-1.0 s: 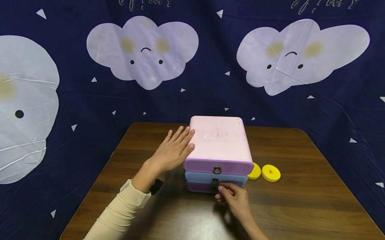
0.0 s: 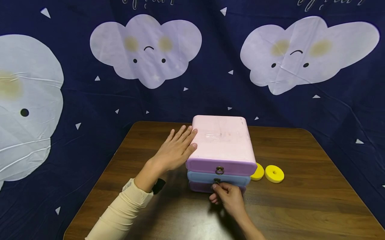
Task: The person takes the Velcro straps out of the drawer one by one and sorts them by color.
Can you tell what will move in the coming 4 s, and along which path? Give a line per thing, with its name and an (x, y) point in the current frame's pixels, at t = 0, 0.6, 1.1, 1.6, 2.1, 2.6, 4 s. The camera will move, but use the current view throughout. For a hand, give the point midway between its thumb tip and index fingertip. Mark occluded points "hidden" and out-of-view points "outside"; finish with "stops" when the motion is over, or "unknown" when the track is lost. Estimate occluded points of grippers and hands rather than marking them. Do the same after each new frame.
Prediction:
blue plastic drawer: (218, 179) (218, 179) (218, 183) (219, 187) (219, 191) (219, 194) (219, 199)
right hand: (213, 189) (213, 190) (212, 196) (215, 206) (215, 215) (215, 222) (217, 234)

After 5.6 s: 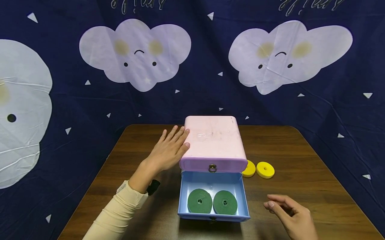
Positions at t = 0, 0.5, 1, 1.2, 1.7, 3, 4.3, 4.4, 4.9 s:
green Velcro roll: (225, 203) (225, 203) (225, 203) (225, 203) (225, 203) (230, 196) (233, 196) (234, 195) (243, 192)
right hand: (269, 200) (254, 192) (239, 193) (237, 195) (230, 197) (223, 204) (227, 199) (228, 197) (239, 195)

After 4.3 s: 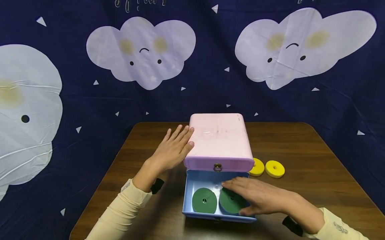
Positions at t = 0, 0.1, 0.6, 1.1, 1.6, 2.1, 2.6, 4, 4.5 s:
green Velcro roll: (232, 200) (233, 198) (243, 195) (262, 192) (267, 189) (263, 185) (260, 185) (256, 188) (255, 185)
right hand: (231, 200) (232, 198) (243, 196) (261, 193) (266, 188) (263, 185) (259, 184) (262, 183) (266, 186)

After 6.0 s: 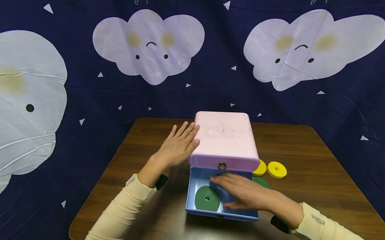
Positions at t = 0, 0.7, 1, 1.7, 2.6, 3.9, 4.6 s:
green Velcro roll: (207, 199) (207, 199) (206, 198) (205, 196) (225, 194) (290, 186) (284, 190)
right hand: (218, 194) (209, 198) (206, 199) (203, 198) (225, 196) (289, 187) (285, 190)

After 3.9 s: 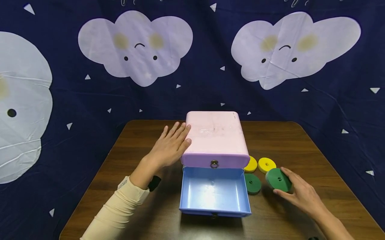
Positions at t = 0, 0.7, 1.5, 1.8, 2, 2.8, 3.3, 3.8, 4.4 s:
green Velcro roll: (279, 180) (274, 185) stops
right hand: (278, 181) (275, 185) (271, 183) (272, 181) (270, 185) (249, 220) (227, 231) (216, 225) (210, 221)

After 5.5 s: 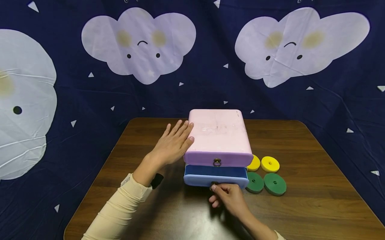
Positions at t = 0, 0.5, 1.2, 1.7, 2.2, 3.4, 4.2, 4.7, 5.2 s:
purple plastic drawer: hidden (212, 180) (212, 180) (212, 180) (212, 180) (213, 179) (214, 181) (214, 185) (215, 191)
right hand: (212, 189) (212, 181) (212, 178) (220, 180) (221, 186) (211, 187) (212, 190) (212, 199) (213, 210)

